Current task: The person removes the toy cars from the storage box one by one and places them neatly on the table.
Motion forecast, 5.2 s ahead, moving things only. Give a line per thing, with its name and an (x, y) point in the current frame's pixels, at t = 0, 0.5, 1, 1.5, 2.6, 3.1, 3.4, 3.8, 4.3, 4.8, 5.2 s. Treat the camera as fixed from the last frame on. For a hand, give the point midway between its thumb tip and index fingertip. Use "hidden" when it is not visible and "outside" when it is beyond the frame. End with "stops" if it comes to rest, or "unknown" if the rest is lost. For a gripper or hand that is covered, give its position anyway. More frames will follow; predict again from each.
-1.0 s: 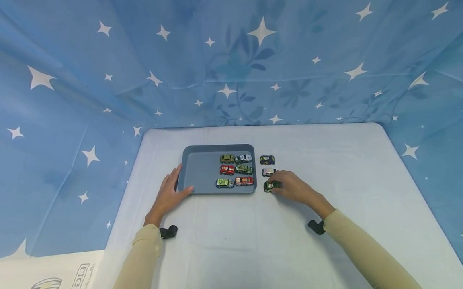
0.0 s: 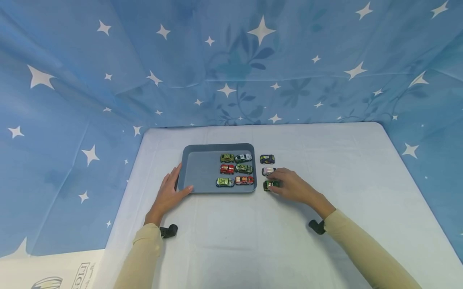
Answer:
right hand: (272, 185) (269, 174) (265, 167) (255, 158) (223, 146) (223, 149) (227, 152) (227, 154) stops

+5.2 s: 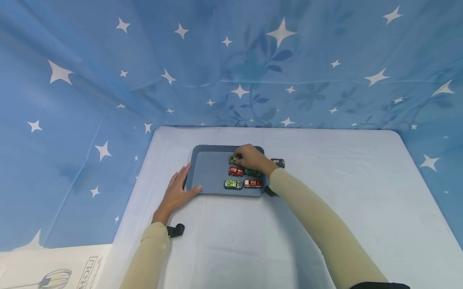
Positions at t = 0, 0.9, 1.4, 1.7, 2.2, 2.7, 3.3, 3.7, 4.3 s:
olive green toy car: (236, 159) (236, 158) (243, 154) (249, 152) (261, 149) (278, 151) (295, 155) (301, 157) (305, 162)
right hand: (237, 160) (238, 157) (245, 155) (251, 153) (263, 151) (281, 153) (298, 157) (305, 158) (309, 162)

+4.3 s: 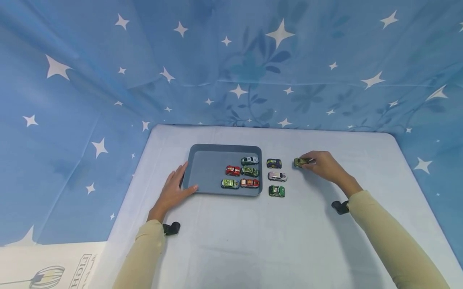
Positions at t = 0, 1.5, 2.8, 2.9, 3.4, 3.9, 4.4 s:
right hand: (306, 163) (302, 164) (288, 150) (285, 149) (272, 146) (255, 146) (238, 149)

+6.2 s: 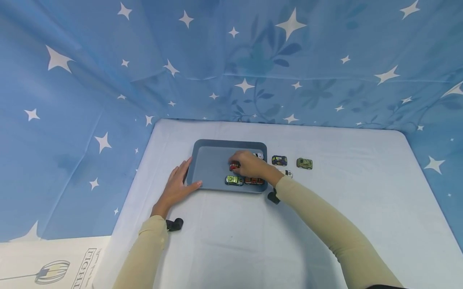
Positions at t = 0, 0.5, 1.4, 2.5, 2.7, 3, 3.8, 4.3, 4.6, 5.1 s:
red toy car: (235, 166) (235, 166) (236, 164) (264, 153) (271, 153) (280, 155) (304, 164) (309, 170) (308, 173) (306, 176)
right hand: (234, 167) (234, 167) (235, 164) (263, 154) (269, 155) (279, 157) (304, 165) (311, 171) (310, 174) (308, 177)

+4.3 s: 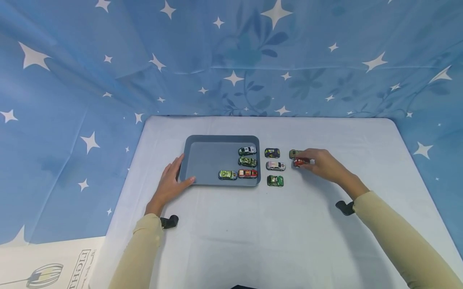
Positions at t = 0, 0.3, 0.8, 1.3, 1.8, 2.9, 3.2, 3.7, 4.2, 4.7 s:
right hand: (303, 163) (302, 166) (300, 169) (299, 168) (298, 166) (282, 151) (271, 150) (252, 150) (237, 152) (223, 160)

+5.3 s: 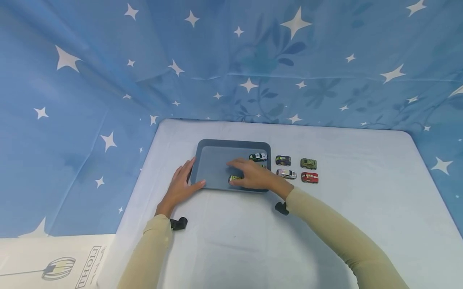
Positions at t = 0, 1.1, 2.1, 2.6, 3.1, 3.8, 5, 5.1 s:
lime green and silver toy car: (236, 180) (237, 179) (238, 176) (244, 171) (260, 168) (285, 171) (308, 183) (310, 185)
right hand: (231, 174) (235, 181) (236, 177) (243, 173) (260, 170) (285, 171) (309, 184) (310, 185)

